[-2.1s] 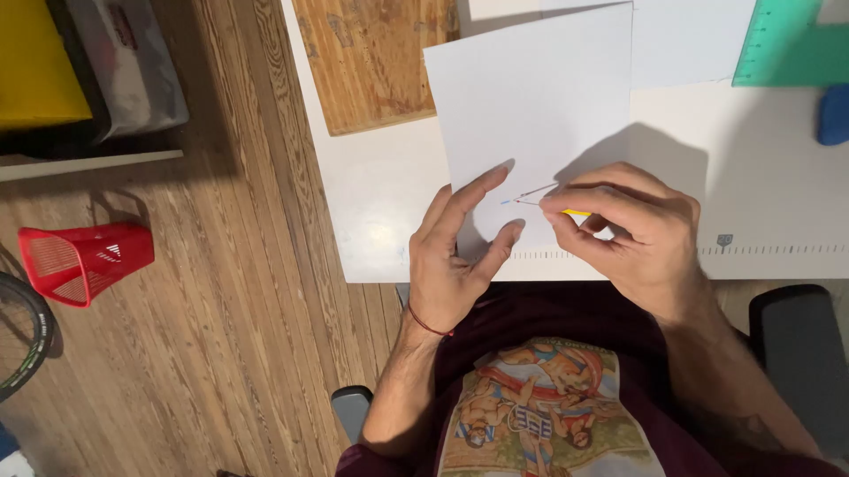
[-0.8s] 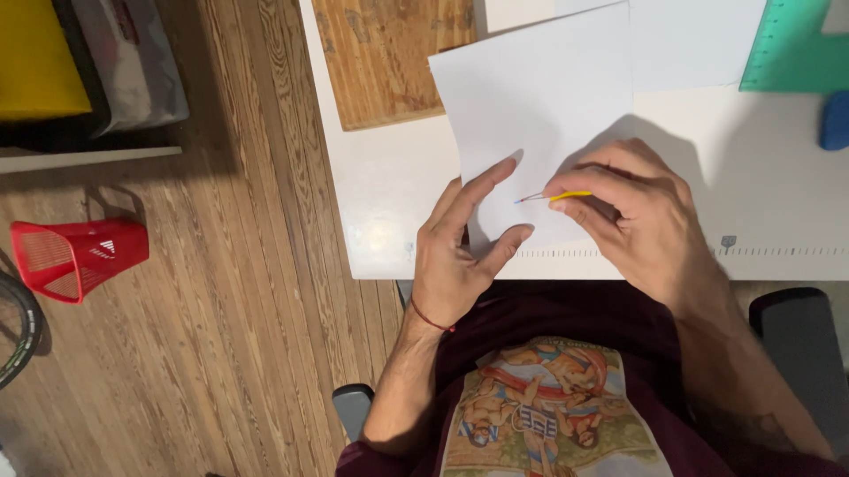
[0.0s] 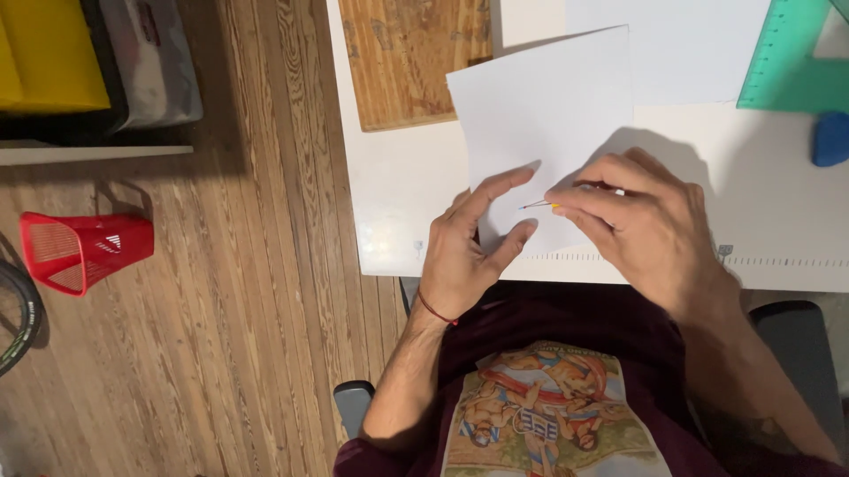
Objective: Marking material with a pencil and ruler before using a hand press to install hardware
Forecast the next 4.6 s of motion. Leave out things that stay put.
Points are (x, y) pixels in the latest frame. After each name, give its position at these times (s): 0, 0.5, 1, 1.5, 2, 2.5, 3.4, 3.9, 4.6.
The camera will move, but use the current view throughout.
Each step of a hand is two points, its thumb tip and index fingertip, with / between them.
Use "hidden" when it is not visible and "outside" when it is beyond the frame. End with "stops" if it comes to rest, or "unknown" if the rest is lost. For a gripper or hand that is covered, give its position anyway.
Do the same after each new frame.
folded white paper with blue marks: (547, 139) (536, 149) (540, 149) (537, 138) (532, 142) (523, 147) (518, 148) (515, 130) (517, 136)
yellow seam ripper: (557, 204) (549, 210) (547, 215) (548, 210) (546, 208) (539, 204) (537, 226) (537, 222) (546, 218)
left hand: (531, 224)/(530, 174) (529, 233)/(518, 171) (532, 234)/(523, 170) (533, 229)/(522, 161) (523, 229)/(513, 166) (517, 229)/(502, 166) (519, 225)/(495, 162) (525, 224)/(488, 166) (521, 226)/(499, 172)
right hand: (561, 207)/(551, 192) (553, 210)/(537, 199) (552, 214)/(536, 205) (546, 211)/(539, 205) (542, 212)/(535, 201) (536, 207)/(529, 196) (529, 227)/(529, 216) (535, 221)/(539, 214) (539, 216)/(539, 202)

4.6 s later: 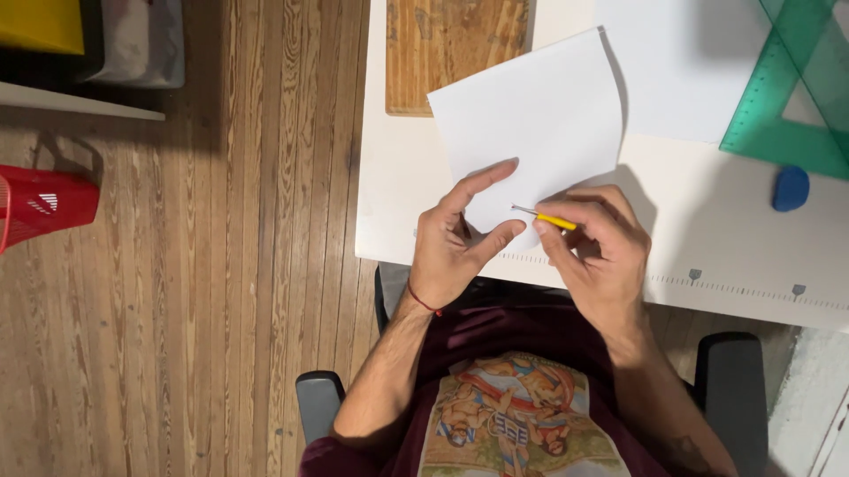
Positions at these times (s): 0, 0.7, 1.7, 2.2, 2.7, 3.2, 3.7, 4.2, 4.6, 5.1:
folded white paper with blue marks: (533, 135) (536, 142) (532, 147) (531, 149) (533, 149) (532, 149) (541, 152) (545, 155) stops
yellow seam ripper: (547, 217) (542, 198) (543, 199) (538, 200) (543, 197) (539, 200) (566, 177) (612, 224) (600, 231) (597, 225)
left hand: (522, 221)/(511, 166) (519, 225)/(522, 173) (522, 226)/(527, 170) (522, 225)/(528, 169) (523, 228)/(529, 170) (521, 225)/(527, 169) (522, 227)/(525, 166) (536, 216)/(524, 182) (533, 215)/(513, 171) (532, 216)/(514, 170)
right hand: (540, 214)/(542, 201) (555, 200)/(530, 195) (550, 204)/(526, 195) (544, 204)/(525, 199) (547, 204)/(527, 201) (544, 204)/(527, 204) (561, 194)/(548, 176) (593, 225)/(602, 210) (579, 227)/(592, 225) (581, 219)/(587, 218)

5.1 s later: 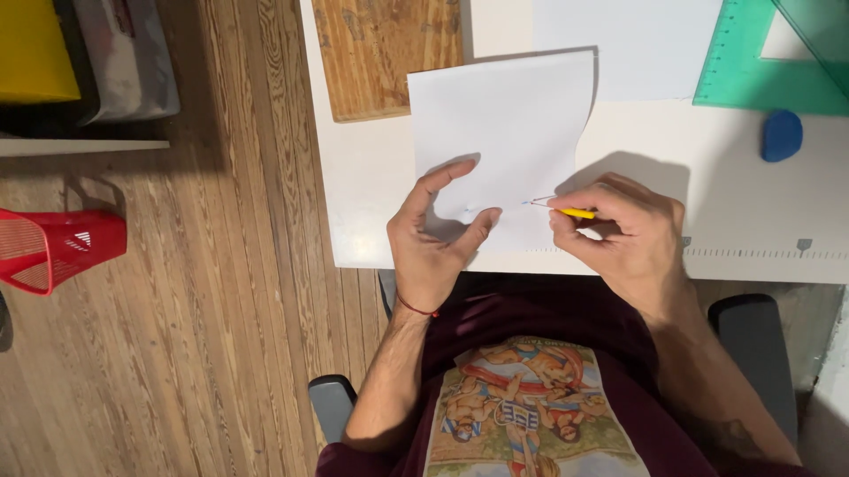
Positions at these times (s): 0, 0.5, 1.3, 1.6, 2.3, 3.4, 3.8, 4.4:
folded white paper with blue marks: (500, 152) (498, 149) (487, 161) stops
yellow seam ripper: (568, 211) (559, 207) (548, 202) (544, 204) (533, 206) (539, 231) stops
left hand: (500, 210)/(472, 166) (496, 206)/(470, 157) (541, 232)/(544, 158) (542, 232)/(544, 156) (539, 230)/(541, 158) (542, 242)/(533, 144) stops
right hand: (551, 206)/(557, 205) (561, 216)/(557, 207) (564, 204)/(550, 192) (559, 198)/(549, 195) (552, 199)/(538, 201) (541, 220)/(544, 227) stops

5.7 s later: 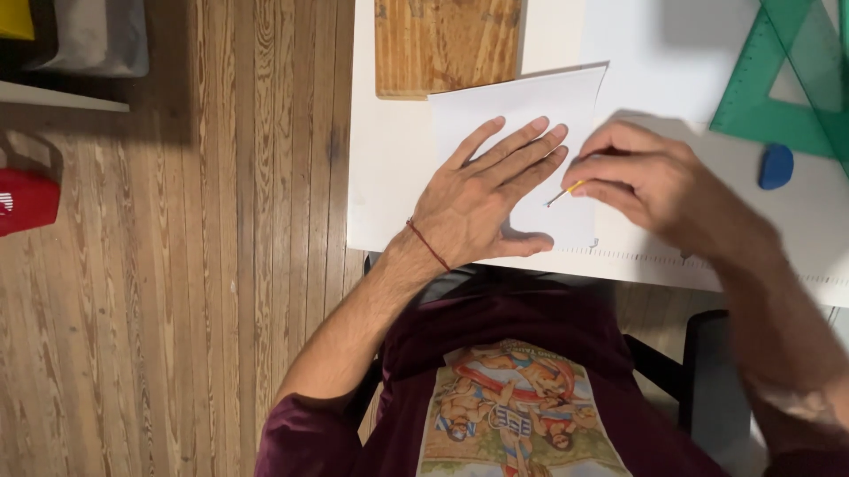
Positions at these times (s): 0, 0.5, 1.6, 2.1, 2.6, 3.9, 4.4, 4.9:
folded white paper with blue marks: (515, 163) (514, 165) (515, 164) (519, 163) (522, 169) (511, 162) (510, 166) (488, 154)
yellow seam ripper: (573, 188) (560, 187) (565, 185) (682, 133) (672, 184) (801, 109) (816, 120) (825, 116)
left hand: (556, 238)/(563, 150) (555, 240)/(559, 143) (557, 240)/(560, 141) (482, 185)/(457, 170) (485, 212)/(441, 137) (464, 187)/(451, 181) (462, 188)/(451, 178) (436, 181)/(433, 175)
right hand: (576, 197)/(564, 185) (567, 184)/(550, 185) (570, 188)/(554, 184) (665, 131)/(692, 114) (499, 252)/(504, 229) (786, 111)/(789, 103) (776, 100)/(806, 95) (527, 270)/(559, 214)

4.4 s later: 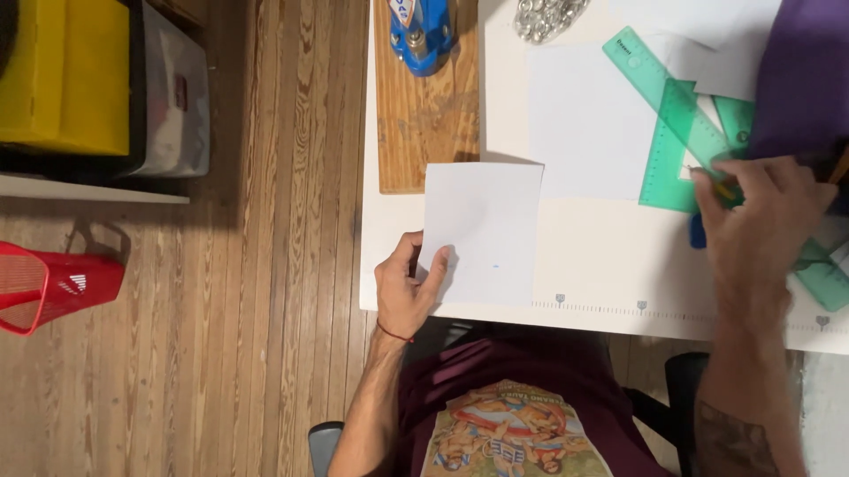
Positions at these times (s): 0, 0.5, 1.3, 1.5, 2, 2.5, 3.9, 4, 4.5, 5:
folded white paper with blue marks: (482, 233) (462, 225) (466, 213) (480, 209) (493, 256) (541, 270) (439, 274) (444, 284) (445, 247) (446, 244)
left hand: (445, 252)/(437, 245) (424, 248)/(422, 243) (448, 242)/(436, 247) (458, 253)/(447, 257) (455, 288)/(450, 259) (453, 318)/(480, 286) (411, 265)/(401, 248) (412, 264)/(408, 255) (445, 259)/(430, 263) (459, 273)/(442, 256)
right hand: (695, 172)/(715, 167) (499, 315)/(514, 268) (475, 266)/(454, 266) (478, 266)/(461, 263) (450, 337)/(464, 318) (536, 318)/(523, 338) (528, 301)/(536, 279) (520, 291)/(522, 251) (506, 276)/(493, 264) (492, 284)/(489, 289)

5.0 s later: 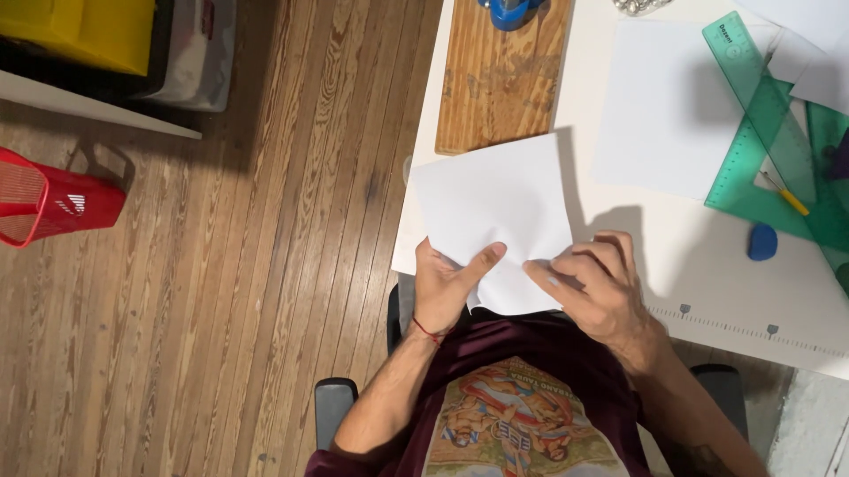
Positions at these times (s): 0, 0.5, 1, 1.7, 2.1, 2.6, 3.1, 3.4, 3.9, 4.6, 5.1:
folded white paper with blue marks: (497, 216) (571, 286) (484, 204) (512, 211) (515, 211) (519, 212) (521, 209) (522, 210) (522, 204) (523, 251) (498, 262)
small metal eyelet: hidden hidden hidden hidden hidden (635, 4) (498, 239) (484, 242) (490, 243) (514, 256) (508, 239)
left hand: (509, 248)/(491, 228) (524, 288)/(517, 301) (482, 239)/(452, 211) (477, 237)/(453, 184) (481, 236)/(461, 184) (486, 246)/(465, 183) (467, 275)/(475, 206) (468, 271)/(472, 201) (482, 284)/(468, 199) (501, 263)/(484, 252) (497, 253)/(470, 245)
right hand: (541, 264)/(535, 270) (537, 276)/(528, 260) (556, 306)/(559, 282) outside (612, 11)/outside (638, 2)/outside (502, 243)/(499, 244) (487, 247)/(484, 248) (504, 259)/(500, 240) (530, 256)/(553, 205) (522, 235)/(550, 190)

